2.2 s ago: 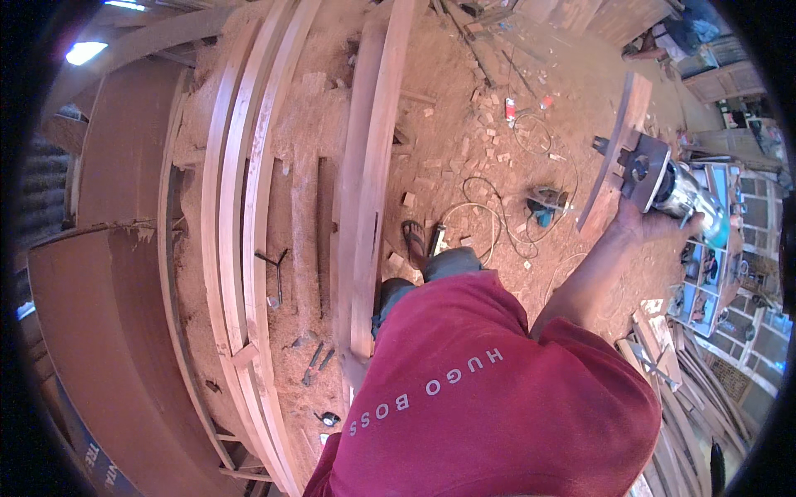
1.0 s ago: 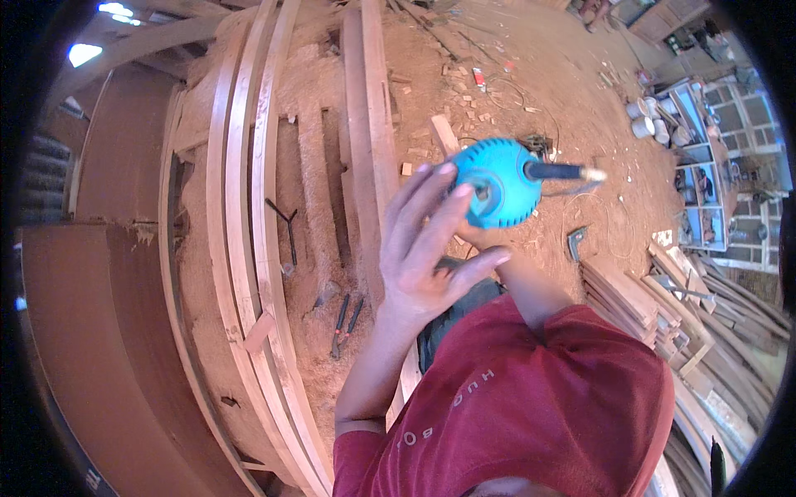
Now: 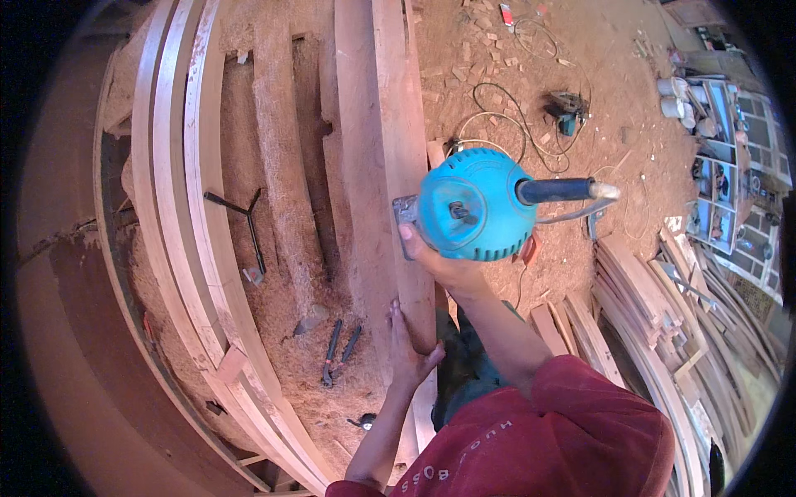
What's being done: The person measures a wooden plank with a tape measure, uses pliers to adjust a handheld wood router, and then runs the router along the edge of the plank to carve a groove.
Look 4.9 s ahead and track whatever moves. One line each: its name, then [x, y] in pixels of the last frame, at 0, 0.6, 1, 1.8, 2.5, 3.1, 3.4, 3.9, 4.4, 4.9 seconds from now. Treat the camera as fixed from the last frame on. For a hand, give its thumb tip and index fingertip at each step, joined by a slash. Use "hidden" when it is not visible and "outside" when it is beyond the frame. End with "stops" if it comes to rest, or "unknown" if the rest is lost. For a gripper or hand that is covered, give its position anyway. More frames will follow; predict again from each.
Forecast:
teal and silver handheld wood router: [470, 206] [447, 274] [448, 214] [445, 279] [436, 76] [443, 229] [442, 97] [562, 223] [565, 325] [336, 464]
left hand: [440, 345]/[395, 309] [422, 344]/[406, 321] [421, 340]/[399, 314] [421, 340]/[401, 316] [418, 339]/[398, 313] [418, 349]/[403, 324] [415, 346]/[396, 315] [404, 353]/[390, 318] [553, 436]/[529, 420] [398, 466]/[353, 467]
right hand: [412, 234]/[432, 197] [395, 269]/[449, 219] [377, 215]/[443, 167] [374, 257]/[415, 219] [378, 107]/[415, 78] [385, 202]/[423, 168] [384, 122]/[433, 84] [512, 226]/[548, 184] [527, 359]/[514, 265] [347, 426]/[331, 396]

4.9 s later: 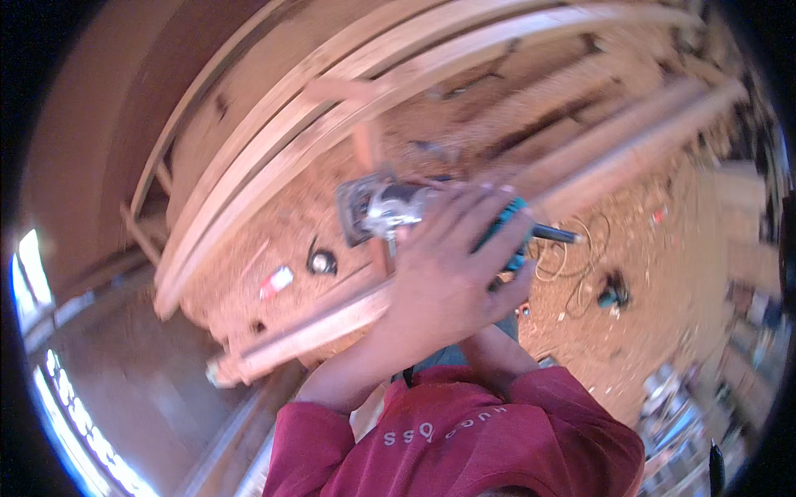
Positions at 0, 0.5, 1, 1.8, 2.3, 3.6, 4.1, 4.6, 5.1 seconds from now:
teal and silver handheld wood router: [429, 214] [365, 213] [377, 192] stops
black tape measure with yellow blade: [322, 262] [322, 262] [322, 262] [448, 267] [549, 135] [582, 146] [586, 146] stops
left hand: [519, 263]/[520, 215] [473, 332]/[467, 290] [350, 281]/[329, 273] [472, 281]/[454, 243] [572, 154]/[560, 113] [590, 164]/[583, 124] stops
right hand: [435, 215]/[428, 191] [373, 200]/[370, 197] [388, 173]/[374, 173] [473, 263]/[469, 258] [624, 306]/[622, 304] [605, 201]/[601, 196] stops

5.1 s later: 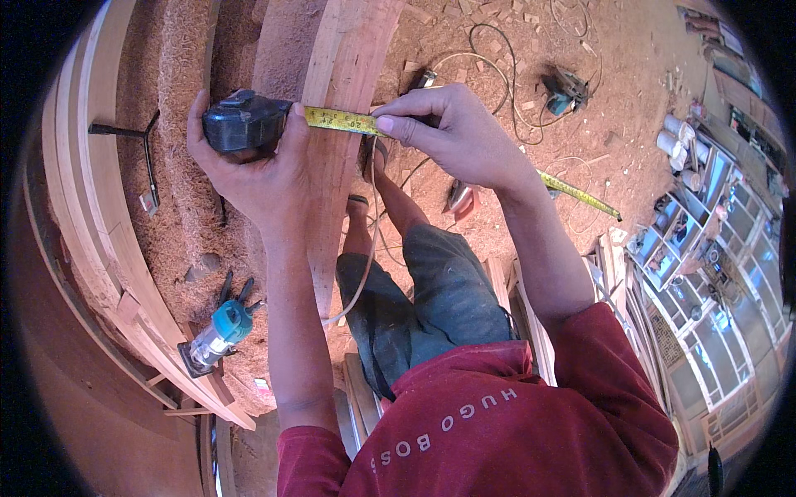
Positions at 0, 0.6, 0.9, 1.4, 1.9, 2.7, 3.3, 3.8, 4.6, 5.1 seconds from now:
teal and silver handheld wood router: [218, 335] [218, 335] [218, 335] [218, 335] [218, 335] [217, 320] [483, 436] outside [354, 338] [325, 358]
black tape measure with yellow blade: [245, 124] [244, 124] [245, 124] [249, 120] [337, 296] [261, 368] stops
left hand: [300, 107]/[204, 93] [299, 107]/[205, 91] [301, 107]/[208, 90] [306, 104]/[212, 87] [392, 295]/[311, 261] [274, 362]/[248, 369] [302, 374]/[271, 367] outside [292, 349]/[283, 317] [285, 346]/[289, 308]
right hand: [380, 127]/[373, 115] [384, 129]/[377, 120] [385, 128]/[379, 122] [387, 127]/[380, 120] [391, 290]/[382, 262] [204, 320]/[205, 309] [531, 440]/[513, 417] [441, 467]/[511, 451] [301, 332]/[339, 311] [327, 353]/[336, 323]

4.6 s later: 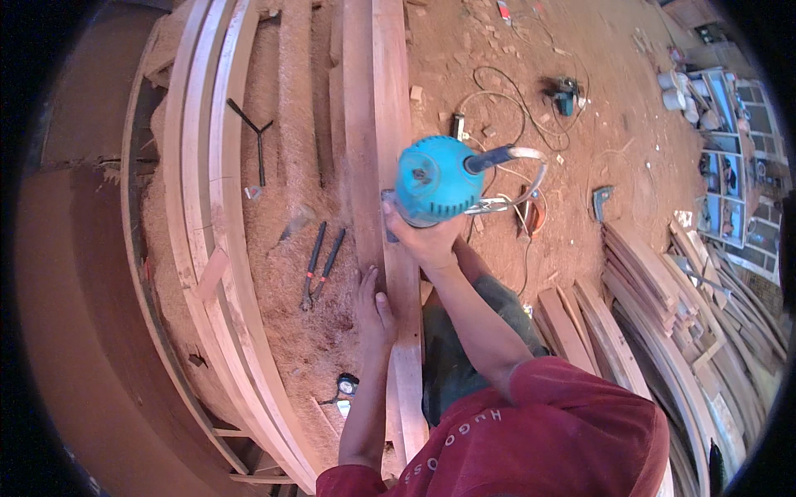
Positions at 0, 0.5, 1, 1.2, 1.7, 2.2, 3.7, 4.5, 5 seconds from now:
teal and silver handheld wood router: [434, 186] [415, 257] [418, 176] [419, 126] [407, 46] [409, 237] [408, 50] outside outside
left hand: [382, 294]/[373, 270] [375, 301]/[380, 275] [382, 300]/[386, 279] [385, 298]/[390, 278] [384, 296]/[391, 275] [392, 306]/[389, 288] [394, 226]/[382, 214] [396, 235]/[385, 225] [398, 234]/[385, 225]
right hand: [389, 212]/[420, 183] [417, 261]/[423, 233] [420, 164]/[404, 151] [367, 154]/[418, 114] [366, 66]/[423, 35] [372, 244]/[413, 203] [353, 82]/[398, 45] outside outside

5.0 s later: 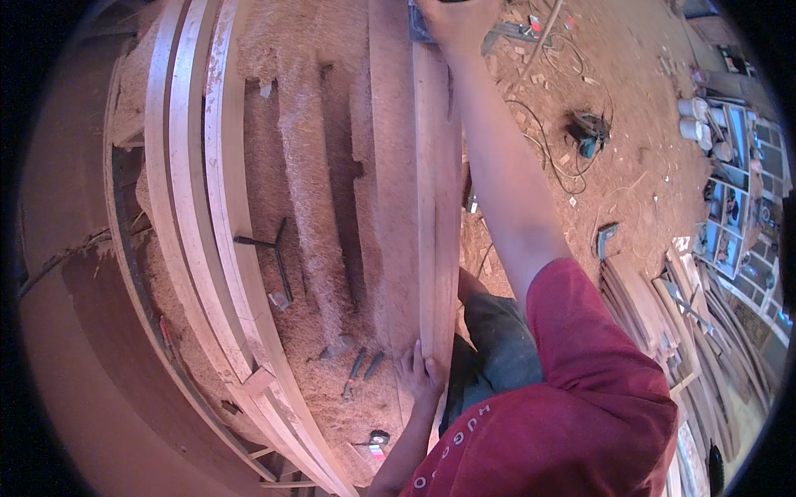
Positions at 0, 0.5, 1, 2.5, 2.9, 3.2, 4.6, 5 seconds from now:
teal and silver handheld wood router: [432, 16] outside [452, 159] [458, 6] outside outside hidden hidden
left hand: [431, 357]/[417, 342] [429, 360]/[417, 342] [403, 212]/[410, 204] [460, 228]/[408, 201] [460, 240]/[411, 210] [463, 247]/[413, 213] [460, 44]/[404, 19] [460, 44]/[404, 21]
right hand: outside outside [413, 170]/[468, 122] [406, 11]/outside outside outside unknown

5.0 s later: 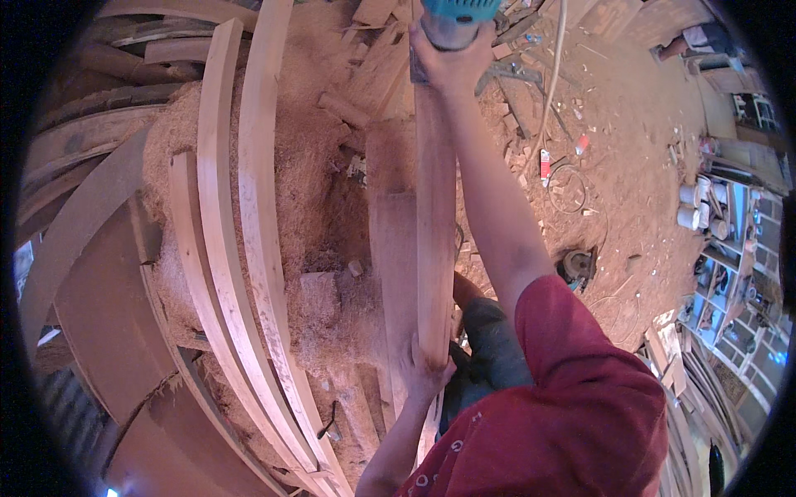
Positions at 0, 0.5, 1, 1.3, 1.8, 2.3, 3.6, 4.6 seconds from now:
teal and silver handheld wood router: [453, 21] [465, 247] [468, 96] [458, 29] [443, 17] [422, 5] [456, 54] [465, 198]
left hand: [451, 360]/[414, 335] [451, 363]/[411, 338] [450, 365]/[413, 340] [453, 367]/[414, 342] [452, 366]/[415, 343] [453, 367]/[414, 344] [451, 367]/[412, 344] [428, 368]/[407, 339]
right hand: [409, 29]/[470, 11] [406, 231]/[448, 191] [412, 119]/[457, 87] [407, 38]/[471, 16] outside outside [400, 79]/[460, 47] [418, 217]/[463, 178]

